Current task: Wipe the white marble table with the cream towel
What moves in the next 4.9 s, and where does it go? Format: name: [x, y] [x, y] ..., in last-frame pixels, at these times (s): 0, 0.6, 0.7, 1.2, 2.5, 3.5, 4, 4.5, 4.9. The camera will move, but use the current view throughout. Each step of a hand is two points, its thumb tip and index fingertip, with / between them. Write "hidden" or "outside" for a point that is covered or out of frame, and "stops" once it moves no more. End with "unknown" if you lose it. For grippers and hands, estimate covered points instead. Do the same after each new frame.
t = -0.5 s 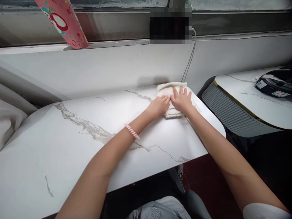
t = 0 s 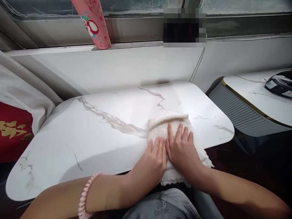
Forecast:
cream towel: [173, 145] [145, 101] [142, 100] [128, 154] [76, 149] [83, 107] [26, 180] [100, 107] [131, 150]
left hand: [163, 159]/[166, 143] [136, 106]/[139, 101] [133, 105]/[136, 99] [114, 166]/[123, 151] [66, 153]/[75, 139] [77, 110]/[81, 103] unknown
right hand: [168, 140]/[169, 123] [140, 98]/[145, 91] [137, 97]/[142, 91] [127, 153]/[122, 146] [74, 173]/[73, 148] [79, 122]/[82, 110] [52, 199]/[46, 170] [107, 117]/[107, 110] [146, 170]/[134, 151]

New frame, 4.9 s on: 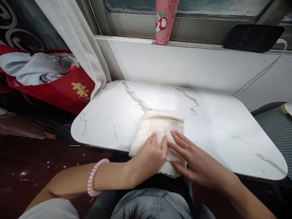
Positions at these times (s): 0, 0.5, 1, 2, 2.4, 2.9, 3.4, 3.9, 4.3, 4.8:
cream towel: [160, 140] [177, 95] [179, 127] [201, 111] [212, 137] [217, 117] [214, 99] [258, 161] [245, 119] [226, 104]
left hand: [162, 153]/[166, 140] [171, 102]/[173, 94] [179, 135]/[178, 124] [204, 121]/[203, 112] [211, 147]/[208, 148] [209, 124]/[214, 117] [210, 106]/[213, 98] [270, 188]/[266, 170] [244, 136]/[240, 122] [227, 117]/[225, 107]
right hand: [172, 162]/[163, 142] [177, 105]/[178, 97] [189, 141]/[182, 132] [210, 120]/[205, 115] [229, 149]/[221, 147] [221, 124]/[221, 117] [217, 103]/[213, 93] [272, 172]/[262, 150] [245, 124]/[243, 113] [228, 109]/[228, 98]

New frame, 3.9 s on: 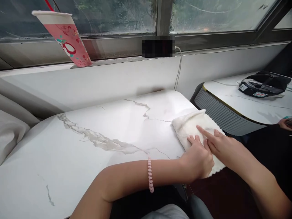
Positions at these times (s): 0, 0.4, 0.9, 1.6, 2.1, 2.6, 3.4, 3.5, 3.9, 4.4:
cream towel: [200, 137] [182, 107] [168, 101] [137, 134] [134, 122] [132, 104] [166, 143] [165, 142] [163, 131] [157, 106]
left hand: [210, 157]/[205, 143] [186, 122]/[181, 111] [171, 111]/[168, 102] [136, 155]/[137, 140] [129, 138]/[134, 128] [129, 117]/[133, 110] [177, 175]/[166, 156] [179, 179]/[166, 155] [171, 159]/[161, 142] [162, 122]/[158, 107]
right hand: [210, 141]/[199, 127] [184, 111]/[181, 103] [171, 104]/[168, 95] [140, 140]/[135, 125] [132, 126]/[131, 116] [133, 108]/[134, 99] [176, 150]/[168, 134] [175, 150]/[168, 134] [170, 138]/[165, 124] [161, 117]/[159, 102]

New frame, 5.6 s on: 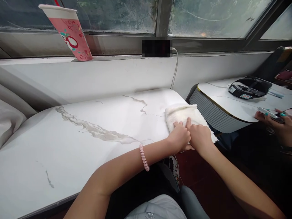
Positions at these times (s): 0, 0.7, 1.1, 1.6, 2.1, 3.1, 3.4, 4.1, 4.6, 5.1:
cream towel: [187, 124] [168, 98] [148, 130] [132, 129] [121, 103] [91, 137] [99, 110] [57, 164] [43, 158] [69, 117]
left hand: [194, 148]/[183, 134] [171, 111]/[166, 108] [153, 157]/[147, 134] [134, 151]/[132, 130] [124, 115]/[122, 105] [88, 147]/[93, 133] [97, 112]/[100, 106] [49, 180]/[58, 160] [31, 166]/[42, 150] [69, 119]/[68, 112]
right hand: [191, 132]/[189, 118] [171, 106]/[169, 95] [151, 143]/[144, 128] [131, 140]/[130, 125] [124, 110]/[122, 103] [100, 150]/[98, 137] [99, 127]/[102, 113] [51, 209]/[53, 178] [17, 206]/[36, 167] [60, 142]/[70, 120]

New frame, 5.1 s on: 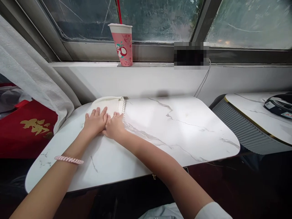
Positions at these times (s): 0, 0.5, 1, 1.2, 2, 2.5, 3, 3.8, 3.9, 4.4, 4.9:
cream towel: [108, 113] [134, 137] [148, 132] [153, 111] [174, 144] [177, 107] [197, 134] [196, 108] [196, 108] [215, 137] [182, 140]
left hand: [108, 114]/[106, 108] [139, 144]/[135, 133] [147, 138]/[148, 132] [150, 116]/[151, 112] [177, 152]/[175, 138] [177, 111]/[177, 104] [200, 140]/[197, 128] [198, 113]/[196, 106] [197, 112]/[196, 106] [215, 144]/[214, 133] [184, 151]/[181, 137]
right hand: [101, 133]/[108, 115] [143, 160]/[143, 143] [147, 144]/[148, 131] [147, 121]/[149, 109] [176, 161]/[171, 135] [174, 115]/[175, 103] [197, 146]/[193, 124] [195, 115]/[192, 103] [195, 115]/[192, 103] [211, 149]/[210, 128] [177, 156]/[175, 132]

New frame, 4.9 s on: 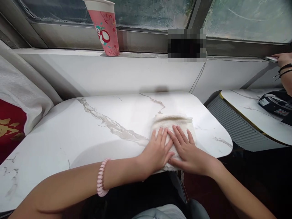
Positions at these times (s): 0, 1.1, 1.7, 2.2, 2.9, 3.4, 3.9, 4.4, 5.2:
cream towel: [172, 140] [137, 151] [128, 113] [125, 110] [97, 155] [115, 106] [100, 134] [49, 158] [107, 131]
left hand: [173, 152]/[172, 136] [132, 165]/[138, 147] [124, 119]/[127, 112] [122, 116]/[126, 111] [78, 175]/[97, 158] [114, 109]/[114, 103] [93, 143]/[98, 130] [36, 166]/[46, 146] [107, 139]/[106, 125]
right hand: [166, 157]/[166, 131] [126, 177]/[128, 143] [119, 127]/[123, 109] [118, 124]/[123, 106] [72, 189]/[88, 148] [111, 118]/[114, 104] [96, 163]/[95, 139] [38, 202]/[40, 164] [108, 165]/[110, 138]

